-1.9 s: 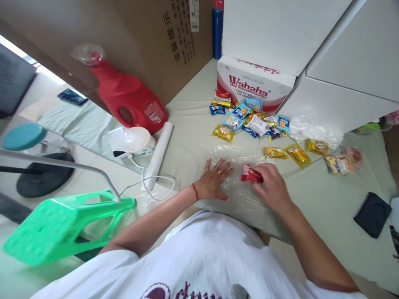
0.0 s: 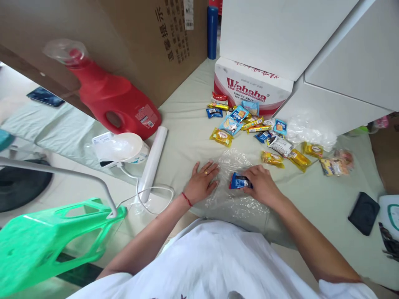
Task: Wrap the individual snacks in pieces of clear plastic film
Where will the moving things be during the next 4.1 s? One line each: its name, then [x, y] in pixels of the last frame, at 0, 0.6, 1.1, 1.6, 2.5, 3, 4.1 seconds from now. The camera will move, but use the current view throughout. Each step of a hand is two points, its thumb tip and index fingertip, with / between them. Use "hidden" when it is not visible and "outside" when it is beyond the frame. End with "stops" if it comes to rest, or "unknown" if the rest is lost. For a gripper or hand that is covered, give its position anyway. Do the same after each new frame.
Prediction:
clear plastic film piece: [240, 187] [238, 185] [236, 171] [239, 170] [238, 180] stops
left hand: [216, 181]/[221, 171] [210, 217]/[216, 212] [210, 177]/[209, 180] [230, 194]/[238, 185] unknown
right hand: [243, 187]/[242, 177] [262, 214]/[259, 211] [262, 176]/[261, 178] [234, 154]/[234, 145] [246, 193]/[231, 190] [249, 196]/[237, 198] [248, 195]/[234, 196]

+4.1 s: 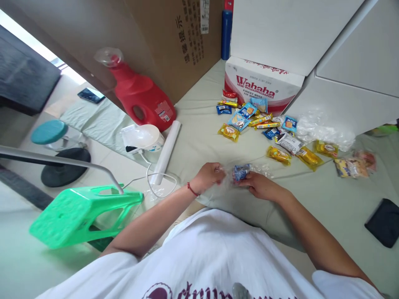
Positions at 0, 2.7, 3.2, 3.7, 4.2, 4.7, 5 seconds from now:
dark blue snack packet: [241, 173] hidden [377, 175] stops
clear plastic film piece: [241, 174] hidden [377, 175] stops
clear plastic film piece: hidden hidden [314, 130] [255, 180] [252, 182] [255, 177] [256, 181]
left hand: [226, 173]/[225, 176] [214, 177]/[219, 175] [216, 177]/[220, 178] [255, 168]/[256, 177] [253, 179]/[247, 180] [254, 181]/[251, 181] [249, 178]/[244, 177]
right hand: [251, 188]/[237, 188] [367, 143]/[367, 138] [320, 127]/[319, 130] [259, 180]/[256, 180] [262, 182]/[258, 180] [259, 181]/[258, 180] [264, 182]/[265, 187]

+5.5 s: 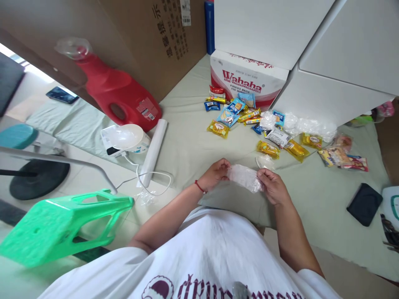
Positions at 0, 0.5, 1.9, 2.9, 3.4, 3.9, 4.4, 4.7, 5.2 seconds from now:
clear plastic film piece: [244, 177] [240, 174] [252, 166] [230, 176] [239, 177] [227, 192] [228, 181] [233, 179] [231, 178]
left hand: [235, 169]/[229, 169] [235, 168]/[234, 170] [247, 166]/[238, 171] unknown
right hand: [257, 172]/[257, 177] [247, 177]/[250, 170] [265, 179]/[265, 180] [256, 175]/[259, 179] [259, 179]/[262, 182] [240, 191]/[241, 175] [245, 160]/[248, 162] [256, 155]/[258, 155] [257, 126]/[252, 123]

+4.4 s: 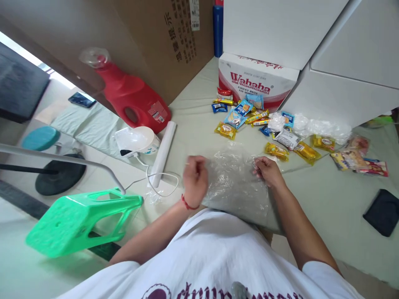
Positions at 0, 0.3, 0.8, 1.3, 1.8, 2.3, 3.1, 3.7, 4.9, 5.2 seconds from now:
pair of yellow snack bars: [259, 119] [259, 119] [257, 117] [265, 121] [232, 171] [239, 173] [239, 173] [232, 170] [229, 174] [233, 176]
yellow snack bar: hidden hidden hidden hidden hidden hidden [234, 104] [232, 165] [229, 171] [233, 172]
left hand: [206, 167]/[207, 162] [232, 163]/[235, 155] [227, 163]/[229, 153] [227, 163]/[229, 153] [219, 162]/[223, 153] [219, 162]/[222, 153] [218, 163]/[222, 153] [218, 162]/[222, 154] [212, 161]/[216, 155] [210, 189]/[214, 180]
right hand: [253, 162]/[256, 164] [264, 157]/[267, 157] [266, 128]/[260, 124] [259, 134]/[262, 117] [232, 176]/[231, 164] [238, 127]/[236, 119] [238, 104]/[242, 106] [230, 177]/[230, 163] [230, 177]/[227, 167] [239, 188]/[237, 176]

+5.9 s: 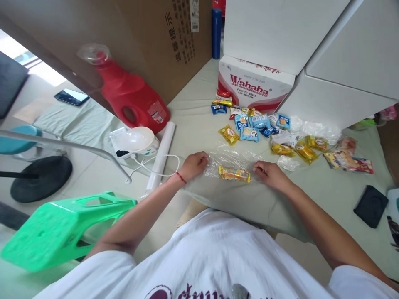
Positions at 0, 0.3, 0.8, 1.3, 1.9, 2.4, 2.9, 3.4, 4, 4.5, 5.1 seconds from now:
clear plastic film piece: [233, 164] [235, 165] [238, 165] [230, 171] [228, 172] [227, 171] [227, 170] [230, 168] [243, 170] [240, 165] [279, 170]
pair of yellow snack bars: [234, 175] [234, 175] [240, 176] [229, 173] [228, 174] [227, 173] [227, 171] [230, 170] [242, 172] [239, 166] [277, 170]
yellow snack bar: [234, 172] [234, 172] [240, 172] [228, 170] [227, 170] [226, 170] [227, 168] [229, 167] [242, 169] [258, 169] [280, 169]
left hand: [208, 160]/[208, 163] [199, 153]/[203, 148] [230, 175]/[232, 172] [209, 161]/[215, 163] [209, 169]/[210, 170] [213, 172]/[211, 169] [220, 165]/[220, 167] [228, 166]/[221, 162] [233, 170]/[229, 169] [245, 173]/[244, 173] [224, 178]/[221, 164]
right hand: [254, 169]/[253, 174] [256, 158]/[258, 158] [239, 153]/[239, 155] [240, 180]/[225, 176] [239, 182]/[230, 182] [232, 181]/[225, 177] [232, 171]/[226, 166] [243, 173]/[235, 168] [260, 168]/[258, 170] [254, 172]/[246, 171] [286, 179]/[287, 174]

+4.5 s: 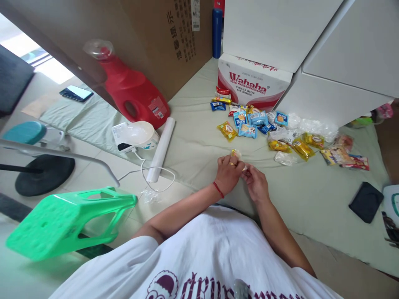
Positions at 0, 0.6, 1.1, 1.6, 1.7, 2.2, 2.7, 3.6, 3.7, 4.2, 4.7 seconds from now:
clear plastic film piece: [237, 159] [274, 164] [349, 171] [350, 161] stops
pair of yellow snack bars: [236, 159] [273, 164] [349, 171] [350, 161] stops
yellow snack bar: [255, 164] [277, 163] hidden hidden hidden hidden hidden hidden hidden hidden hidden
clear plastic film piece: hidden hidden hidden hidden hidden [282, 131] [258, 164] [250, 165] [249, 167] [249, 166] [245, 168]
left hand: [242, 167]/[241, 167] [221, 171]/[218, 158] [214, 172]/[214, 170] [213, 172]/[216, 170] [210, 171]/[214, 167] [213, 171]/[214, 171] [247, 166]/[242, 168] [233, 162]/[231, 163] [235, 163]/[233, 164] [247, 168]/[243, 166] [223, 152]/[218, 155]
right hand: [250, 165]/[243, 165] [282, 173]/[283, 169] [350, 174]/[354, 175] [353, 161]/[340, 158] [361, 160]/[352, 156] [283, 134]/[283, 136] [266, 169]/[268, 172] [281, 156]/[285, 150] [257, 167]/[258, 158] [249, 167]/[247, 167] [272, 166]/[271, 170]

